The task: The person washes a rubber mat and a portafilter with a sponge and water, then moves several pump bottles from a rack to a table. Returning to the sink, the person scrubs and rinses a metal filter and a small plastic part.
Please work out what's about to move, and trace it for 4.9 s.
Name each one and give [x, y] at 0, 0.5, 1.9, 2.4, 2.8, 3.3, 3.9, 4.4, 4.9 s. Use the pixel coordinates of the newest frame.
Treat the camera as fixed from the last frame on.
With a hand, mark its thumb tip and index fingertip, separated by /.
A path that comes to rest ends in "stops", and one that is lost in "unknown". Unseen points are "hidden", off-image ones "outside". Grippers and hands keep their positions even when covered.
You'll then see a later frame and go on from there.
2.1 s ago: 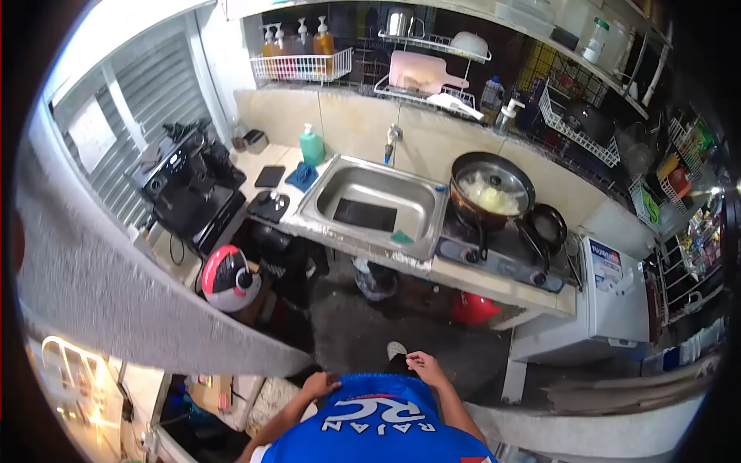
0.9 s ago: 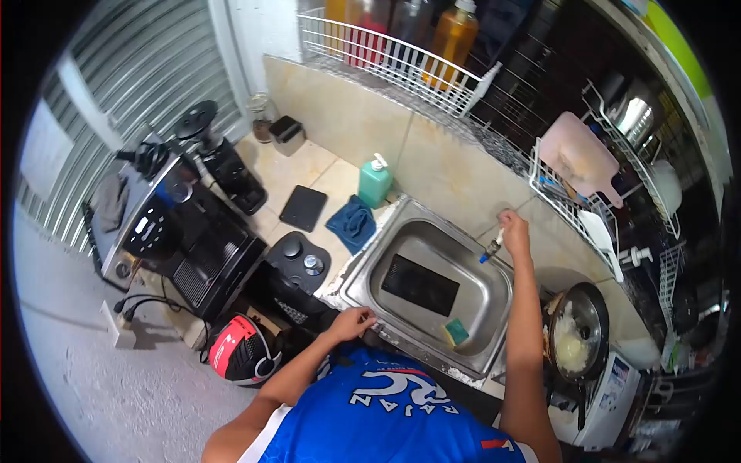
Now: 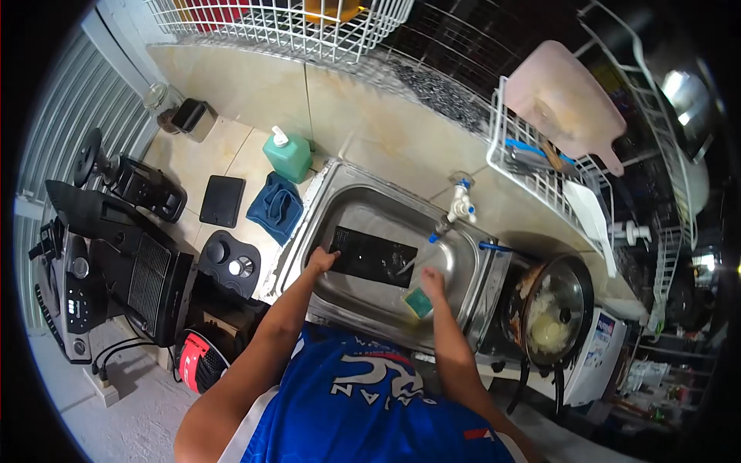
black rubber mat: [373, 257] [375, 262] [358, 261] [360, 268] [357, 268] [359, 273] [385, 263] [375, 274] [375, 274]
green and yellow sponge: [418, 303] [418, 303] [422, 302] [438, 330] [439, 336] stops
left hand: [339, 252]/[324, 248] [347, 258]/[334, 256] [344, 246]/[339, 238] [338, 263]/[331, 256] [333, 269]/[326, 265] [339, 273]/[334, 265] [360, 258]/[358, 256] [341, 245]/[340, 236] [300, 176]/[272, 145]
right hand: [422, 268]/[423, 270] [397, 266]/[411, 266] [416, 310]/[420, 297] [435, 340]/[443, 323] [466, 254]/[482, 242] [486, 223]/[479, 199] [414, 274]/[412, 274] [485, 255]/[490, 248] [522, 211]/[525, 204]

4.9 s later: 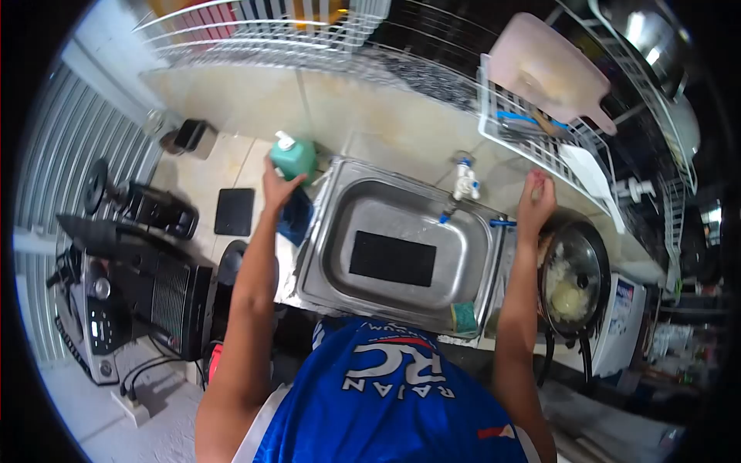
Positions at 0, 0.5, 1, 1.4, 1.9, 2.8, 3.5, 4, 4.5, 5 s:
green soap pump bottle: [293, 157] [319, 169] [316, 235] [317, 235] [318, 236] [306, 155] stops
thin black cleaning brush: hidden hidden hidden hidden hidden hidden hidden [385, 272] [429, 269] [410, 267]
left hand: [307, 176]/[277, 151] [329, 184]/[303, 156] [338, 248]/[315, 226] [341, 249]/[324, 228] [345, 250]/[318, 229] [322, 159]/[296, 152] [355, 264]/[346, 244] [384, 264]/[392, 273] [367, 279]/[364, 244] [364, 273]/[365, 244]
right hand: [523, 179]/[526, 172] [365, 192]/[363, 180] [315, 252]/[312, 231] [329, 269]/[315, 243] [325, 275]/[304, 238] [571, 187]/[579, 180] [567, 185]/[574, 176] [385, 289]/[389, 278] [439, 286]/[440, 287] [424, 283]/[424, 284]

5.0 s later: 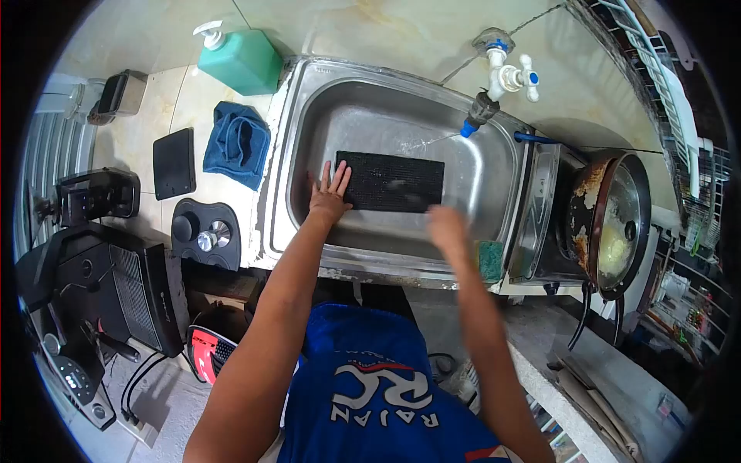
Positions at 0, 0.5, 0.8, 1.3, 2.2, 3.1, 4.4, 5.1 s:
black rubber mat: [390, 182] [396, 167] [395, 150] hidden hidden [390, 159] hidden [391, 158]
thin black cleaning brush: [412, 194] [395, 176] [444, 173] [456, 171] [391, 169] [400, 160] [450, 187] [375, 188]
left hand: [352, 207]/[349, 168] [359, 193]/[353, 155] [360, 174]/[353, 137] unknown
right hand: [432, 216]/[432, 216] [414, 198]/[417, 196] [455, 184]/[456, 186] [466, 187]/[465, 191] [408, 186]/[409, 188] [422, 176]/[420, 173] [474, 206]/[477, 209] [407, 200]/[408, 203]

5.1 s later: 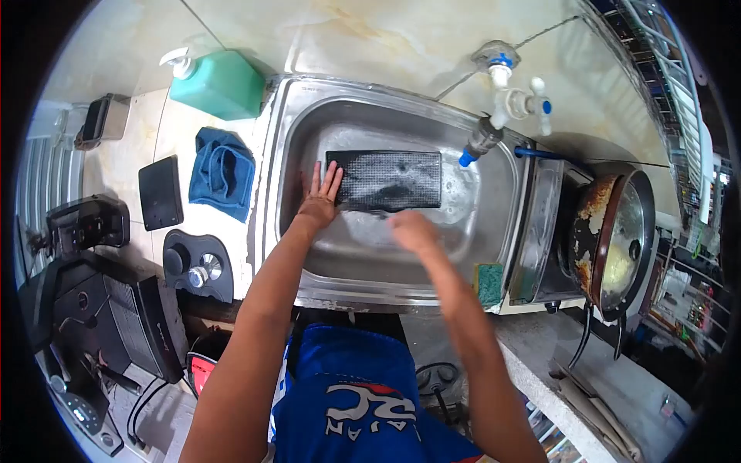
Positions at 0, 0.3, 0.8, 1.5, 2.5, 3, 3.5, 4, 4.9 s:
thin black cleaning brush: [368, 212] [357, 209] [381, 203] [362, 187] [433, 175] [455, 189] [429, 187] [405, 182] [439, 168]
left hand: [344, 208]/[339, 169] [343, 214]/[327, 166] [342, 212]/[331, 163] [341, 209]/[330, 164] [342, 205]/[331, 163] [354, 204]/[352, 181] [386, 238]/[372, 197] [389, 243]/[372, 198] [391, 242]/[374, 198]
right hand: [402, 224]/[404, 226] [382, 218]/[386, 220] [405, 205]/[409, 209] [381, 192]/[386, 194] [454, 184]/[459, 188] [476, 200]/[483, 205] [447, 194]/[455, 200] [426, 182]/[427, 183] [447, 169]/[452, 173]

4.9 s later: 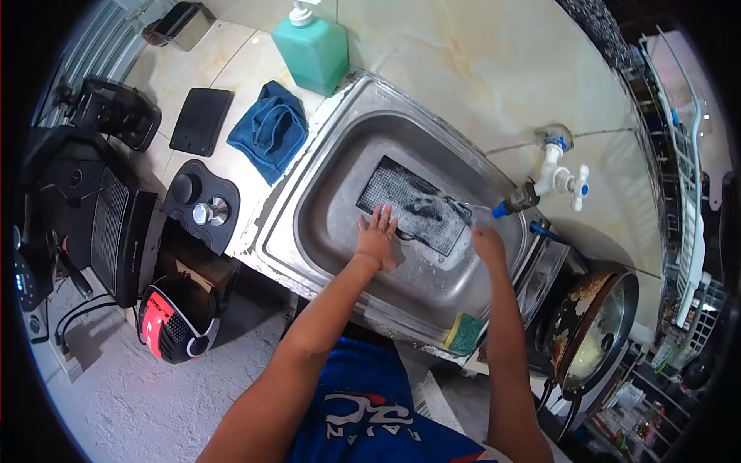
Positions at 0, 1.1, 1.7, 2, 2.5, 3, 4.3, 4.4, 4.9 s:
black rubber mat: [413, 206] hidden [415, 210] [423, 212] [424, 210] [465, 232] [398, 210] [398, 208] [406, 205]
green and yellow sponge: [464, 333] [464, 333] [464, 333] [464, 333] [465, 332] [474, 294] [453, 201] [432, 188] [374, 160]
thin black cleaning brush: [460, 215] [394, 182] [445, 246] [472, 232] [469, 243] stops
right hand: [467, 219]/[469, 224] [412, 202]/[413, 204] [460, 263]/[467, 267] [476, 260]/[480, 258] [447, 345]/[470, 330] [476, 312]/[490, 288] [452, 196]/[453, 199] [428, 183]/[432, 185] [378, 159]/[381, 161]

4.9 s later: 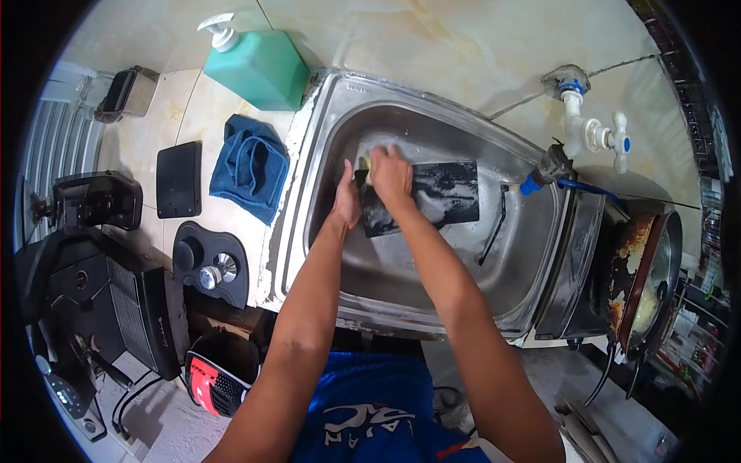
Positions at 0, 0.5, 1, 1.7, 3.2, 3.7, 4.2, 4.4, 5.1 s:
black rubber mat: [420, 198] [413, 189] [411, 190] [481, 225] [428, 198] [423, 224] [476, 222] [504, 234] [513, 230]
green and yellow sponge: [370, 161] [454, 195] [457, 177] [485, 273] stops
white faucet handle: [619, 142] [619, 142] [619, 142] [613, 142] [602, 135] stops
left hand: [349, 163]/[370, 172] [364, 174]/[362, 180] [367, 177]/[368, 178] [484, 192]/[484, 207] [424, 147]/[450, 166] [353, 180]/[397, 193] [392, 201]/[400, 202] [497, 193]/[484, 206] [491, 172]/[514, 198]
right hand: [375, 157]/[378, 158] [448, 197]/[453, 194] [456, 169]/[457, 167] [614, 123]/[606, 123] [471, 179]/[444, 181] [468, 204]/[453, 205] [554, 216]/[548, 200] [540, 224]/[541, 208] [496, 196]/[496, 176]

